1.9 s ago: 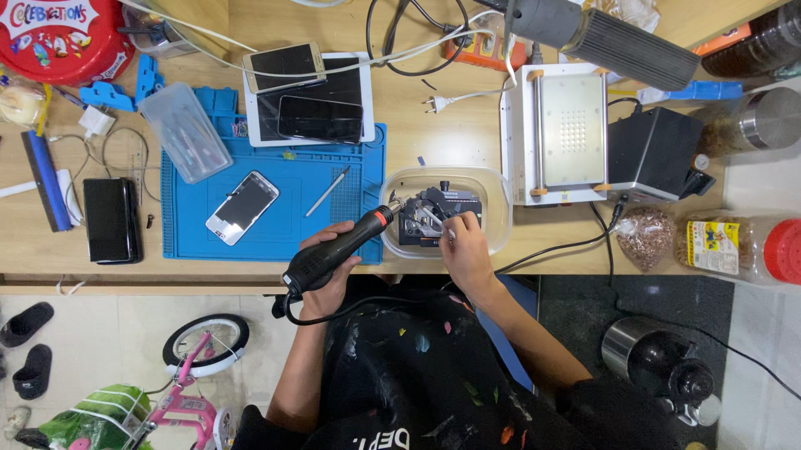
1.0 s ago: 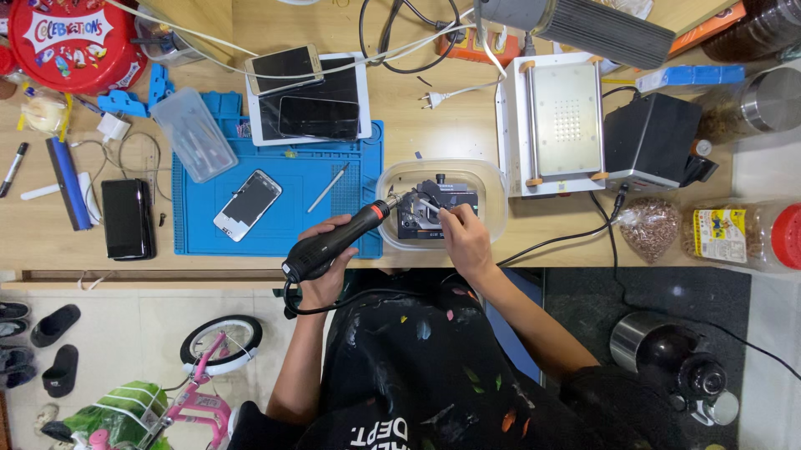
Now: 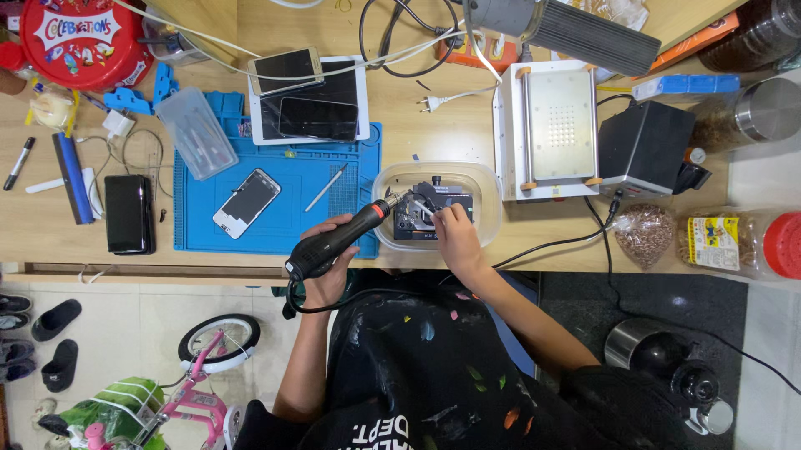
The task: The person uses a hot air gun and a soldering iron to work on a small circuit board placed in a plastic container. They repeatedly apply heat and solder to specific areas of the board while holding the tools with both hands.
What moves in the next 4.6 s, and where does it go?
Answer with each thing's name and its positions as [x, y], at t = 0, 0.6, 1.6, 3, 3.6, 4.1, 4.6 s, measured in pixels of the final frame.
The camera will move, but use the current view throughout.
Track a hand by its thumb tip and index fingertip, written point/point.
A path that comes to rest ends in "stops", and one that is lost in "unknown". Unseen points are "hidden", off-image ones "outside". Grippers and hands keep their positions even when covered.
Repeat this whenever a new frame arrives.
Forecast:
thin silver metal hand tool: [429, 212] [434, 204] [434, 198] stops
right hand: [433, 219]/[436, 217] [442, 214]/[443, 208] [444, 202]/[444, 198] stops

